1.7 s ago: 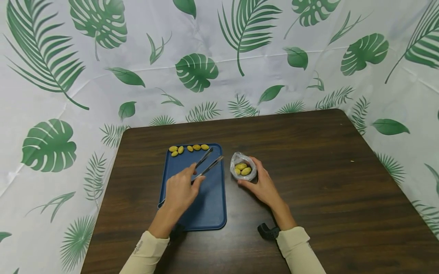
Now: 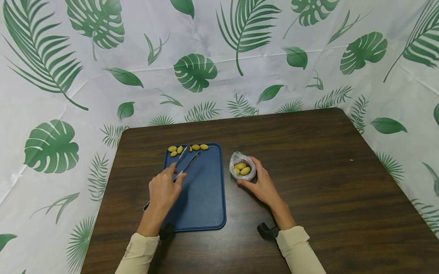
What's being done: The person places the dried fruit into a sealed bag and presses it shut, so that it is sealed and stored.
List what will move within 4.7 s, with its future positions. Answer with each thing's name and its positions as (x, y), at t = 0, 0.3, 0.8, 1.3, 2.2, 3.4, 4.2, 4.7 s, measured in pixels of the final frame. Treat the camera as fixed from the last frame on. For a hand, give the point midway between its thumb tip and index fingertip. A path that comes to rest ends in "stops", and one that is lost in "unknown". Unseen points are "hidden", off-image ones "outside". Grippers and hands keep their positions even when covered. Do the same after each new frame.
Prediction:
metal tongs: (174, 177) (172, 176) (167, 176) (162, 176) (159, 176) (156, 177) (157, 176) (163, 176)
yellow dried fruit: (174, 154) (174, 154) (174, 154) (174, 154) (174, 154) (173, 152) (177, 151) (184, 151)
left hand: (183, 169) (181, 168) (175, 167) (171, 166) (166, 166) (166, 167) (168, 165) (175, 166)

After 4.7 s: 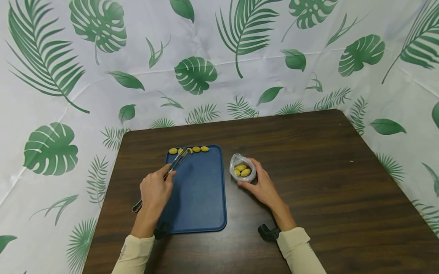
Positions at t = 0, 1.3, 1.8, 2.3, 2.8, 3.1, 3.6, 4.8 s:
metal tongs: (164, 177) (178, 177) (183, 179) (189, 181) (195, 181) (199, 181) (205, 181) (193, 178)
yellow dried fruit: (185, 152) (203, 154) (210, 156) (217, 159) (223, 161) (228, 162) (235, 162) hidden
left hand: (175, 168) (191, 169) (197, 171) (204, 172) (211, 173) (215, 173) (221, 175) (205, 168)

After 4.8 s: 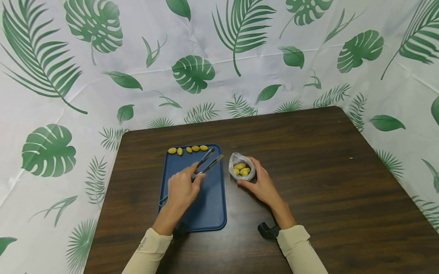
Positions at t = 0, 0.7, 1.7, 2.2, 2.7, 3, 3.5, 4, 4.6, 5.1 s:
metal tongs: (192, 177) (186, 171) (184, 165) (184, 163) (184, 165) (182, 167) (176, 167) (174, 171) (175, 173) (178, 176)
left hand: (204, 168) (198, 162) (196, 156) (196, 156) (196, 160) (193, 161) (189, 160) (186, 161) (187, 163) (191, 166)

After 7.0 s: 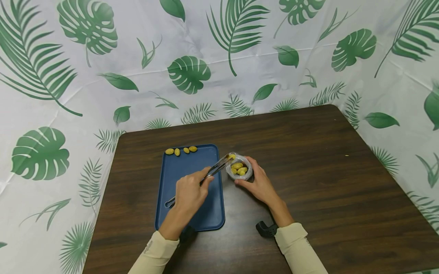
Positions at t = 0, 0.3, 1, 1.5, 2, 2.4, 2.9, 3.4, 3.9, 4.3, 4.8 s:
metal tongs: (200, 180) (202, 180) (200, 179) (194, 179) (189, 180) (185, 179) (180, 178) (176, 174) (175, 171) stops
yellow dried fruit: (233, 156) (235, 158) (237, 167) hidden hidden hidden hidden hidden hidden hidden hidden
left hand: (215, 172) (217, 172) (214, 171) (207, 170) (201, 170) (197, 169) (191, 168) (187, 165) (186, 161) (185, 160) (187, 158)

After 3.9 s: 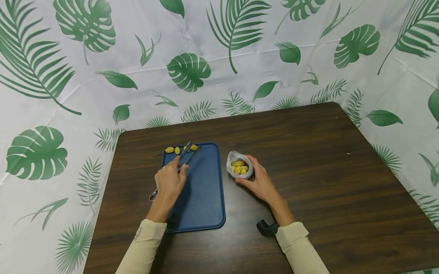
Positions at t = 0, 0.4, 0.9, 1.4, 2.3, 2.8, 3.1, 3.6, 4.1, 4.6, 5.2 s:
metal tongs: (175, 170) (175, 168) (176, 167) (175, 167) (171, 171) (168, 174) (166, 176) (166, 178) (167, 179) (171, 179) (178, 179)
yellow dried fruit: (193, 147) (193, 147) (193, 147) (196, 147) (194, 146) (191, 146) (191, 146) (191, 145) (194, 145) (198, 145) (207, 147)
left hand: (186, 160) (186, 159) (187, 156) (186, 158) (183, 161) (178, 163) (178, 164) (179, 165) (179, 166) (183, 167) (191, 168)

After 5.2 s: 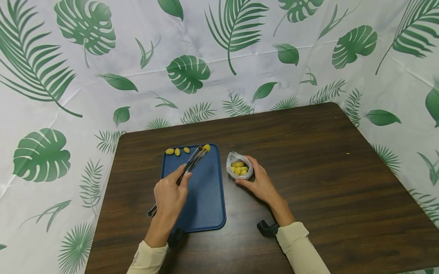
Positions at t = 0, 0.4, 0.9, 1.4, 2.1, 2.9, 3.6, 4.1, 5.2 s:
metal tongs: (178, 180) (186, 182) (193, 182) (201, 183) (204, 182) (190, 180) (177, 177) (171, 174) (164, 171)
yellow dried fruit: (206, 148) (214, 149) (223, 152) (233, 156) (236, 165) stops
left hand: (191, 169) (198, 170) (207, 171) (215, 174) (217, 173) (201, 171) (186, 166) (179, 165) (172, 163)

